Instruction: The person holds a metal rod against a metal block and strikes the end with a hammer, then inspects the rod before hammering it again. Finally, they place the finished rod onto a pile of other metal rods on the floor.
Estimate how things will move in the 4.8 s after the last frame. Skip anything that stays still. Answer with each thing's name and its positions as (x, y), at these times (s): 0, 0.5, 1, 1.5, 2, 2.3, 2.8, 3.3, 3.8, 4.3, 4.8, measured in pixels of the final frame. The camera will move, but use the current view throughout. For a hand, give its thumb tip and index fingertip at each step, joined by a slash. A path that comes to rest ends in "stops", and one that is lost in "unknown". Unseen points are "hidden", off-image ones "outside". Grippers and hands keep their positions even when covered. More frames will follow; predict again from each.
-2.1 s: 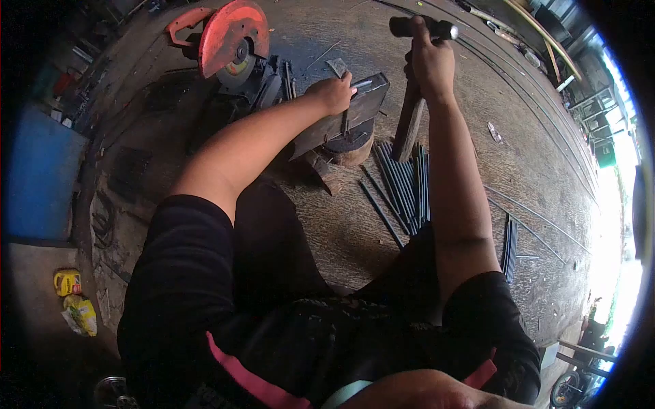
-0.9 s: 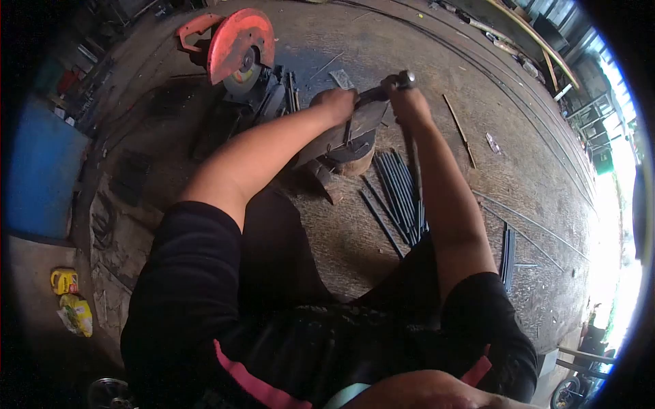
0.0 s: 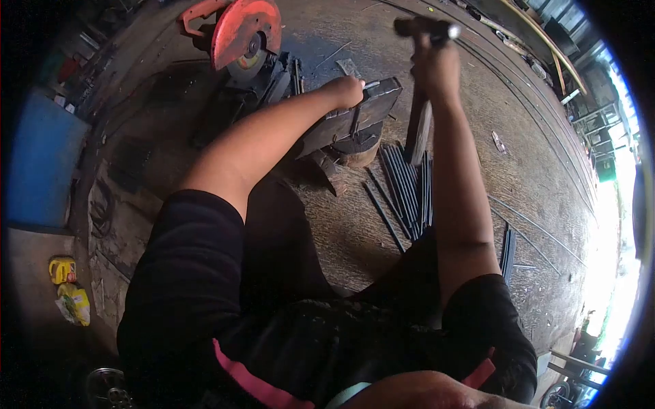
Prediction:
wooden-handled sledge hammer: (423, 84) (420, 113) (421, 117) (430, 84) (435, 84) (412, 129) (419, 117) (430, 100) (433, 94) (426, 104) (420, 114)
short dark metal rod: (352, 92) (339, 71) (356, 88) stops
left hand: (365, 82)/(355, 91) (355, 61)/(346, 69) (368, 78)/(355, 85) (369, 89)/(358, 97) (372, 92)/(360, 98) (366, 92)/(355, 95) (367, 91)/(359, 90) (371, 98)/(365, 88) stops
right hand: (416, 33)/(420, 39) (406, 60)/(411, 68) (402, 60)/(408, 74) (431, 32)/(420, 49) (442, 27)/(437, 37) (404, 68)/(414, 77) (416, 59)/(414, 73) (428, 36)/(420, 57) (437, 33)/(427, 46) (417, 45)/(416, 61) (407, 57)/(413, 72)

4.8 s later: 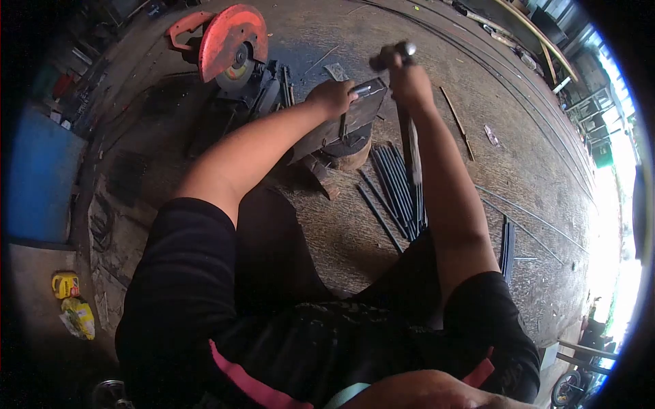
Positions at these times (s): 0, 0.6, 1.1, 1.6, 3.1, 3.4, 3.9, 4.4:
wooden-handled sledge hammer: (404, 112) (410, 98) (398, 113) (398, 120) (396, 103) (401, 128) (364, 189) hidden
short dark metal rod: (343, 95) (342, 96) (342, 96) (342, 96) (342, 95) (335, 88) (362, 93) (333, 141)
left hand: (357, 95)/(346, 92) (356, 93)/(345, 90) (355, 94)/(345, 92) (358, 90)/(342, 104) (349, 85)/(337, 93) (348, 78)/(339, 93) (385, 54)/(385, 79) (334, 62)/(359, 115)
right hand: (387, 57)/(395, 71) (401, 40)/(405, 57) (378, 57)/(386, 69) (383, 67)/(391, 81) (387, 57)/(394, 69) (391, 74)/(395, 93) (364, 205)/(366, 198) (347, 226)/(348, 216)

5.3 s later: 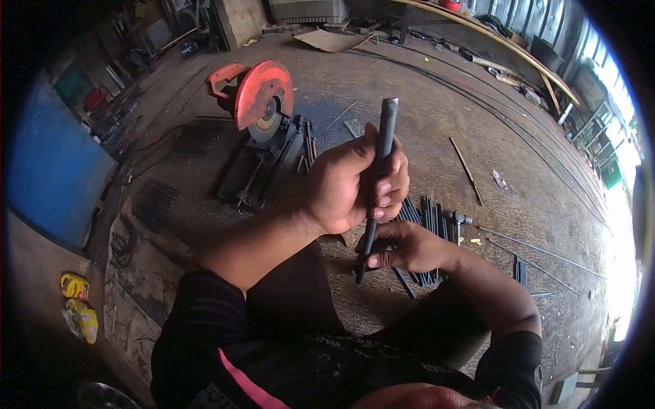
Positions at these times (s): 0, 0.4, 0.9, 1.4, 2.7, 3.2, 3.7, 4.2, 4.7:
short dark metal rod: (377, 189) (376, 191) (374, 190) (368, 187) (390, 199) (374, 185) (355, 165) (350, 155) (348, 154)
left hand: (368, 123)/(390, 168) (375, 122)/(397, 158) (364, 115)/(391, 127) (353, 109)/(375, 115) (390, 150)/(397, 159) (389, 141)/(376, 141) (369, 139)/(368, 153) (355, 152)/(345, 153) (352, 149)/(344, 149)
right hand: (370, 265)/(367, 255) (363, 269)/(363, 258) (367, 258)/(359, 248) (367, 253)/(367, 243) (397, 185)/(381, 203) (367, 220)/(366, 213) (357, 211)/(367, 205) (372, 292)/(381, 287) (373, 271)/(379, 268)

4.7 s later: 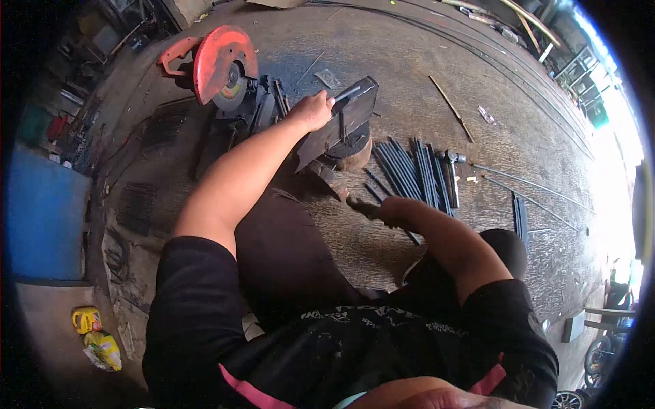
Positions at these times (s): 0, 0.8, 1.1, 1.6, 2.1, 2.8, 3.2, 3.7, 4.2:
wooden-handled sledge hammer: (370, 210) (406, 99) (394, 110) (396, 114) (394, 112) (401, 86) (393, 113) stops
left hand: (331, 98)/(322, 100) (340, 101)/(331, 107) (340, 103)/(331, 109) (340, 102)/(332, 110) (343, 107)/(332, 113) (341, 98)/(333, 113) (344, 98)/(335, 110) stops
right hand: (375, 224)/(380, 221) (382, 55)/(387, 63) (364, 69)/(374, 74) (371, 76)/(379, 75) (359, 72)/(370, 66) (386, 44)/(392, 45) (372, 68)/(379, 69) (361, 71)/(368, 69) (361, 72)/(370, 71)

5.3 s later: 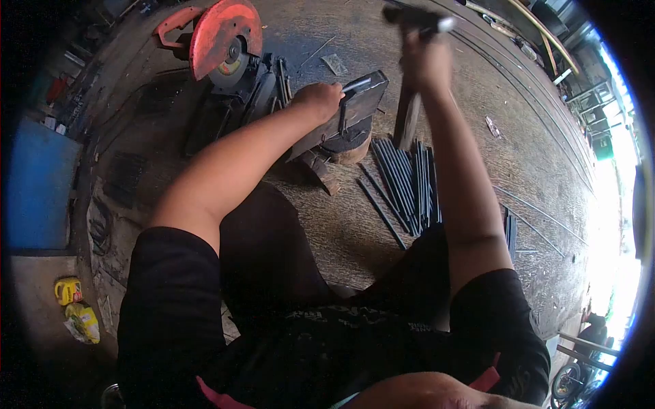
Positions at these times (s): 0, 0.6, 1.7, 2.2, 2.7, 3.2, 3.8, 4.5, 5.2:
wooden-handled sledge hammer: (411, 74) (412, 62) (426, 54) (419, 114) (425, 77) (400, 120) (403, 120) (408, 109) (421, 84)
right hand: (400, 27)/(410, 32) (407, 30)/(412, 34) (429, 3)/(426, 17) (402, 56)/(405, 76) (429, 7)/(421, 26) (382, 62)/(397, 66) (380, 65)/(392, 74) (388, 62)/(398, 67) (412, 28)/(416, 38)

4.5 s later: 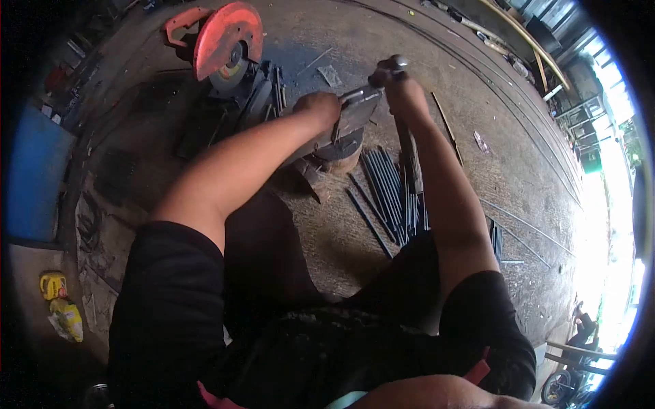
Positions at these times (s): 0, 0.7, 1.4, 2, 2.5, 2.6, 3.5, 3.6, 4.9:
wooden-handled sledge hammer: (400, 121) (414, 97) (395, 133) (410, 78) (423, 73) (415, 87) (399, 126) (409, 94) (410, 81)
right hand: (383, 75)/(392, 81) (409, 44)/(412, 54) (375, 91)/(383, 92) (423, 27)/(413, 43) (436, 14)/(424, 32) (415, 36)/(411, 51) (381, 81)/(390, 88) (400, 44)/(405, 54) (412, 34)/(414, 37)

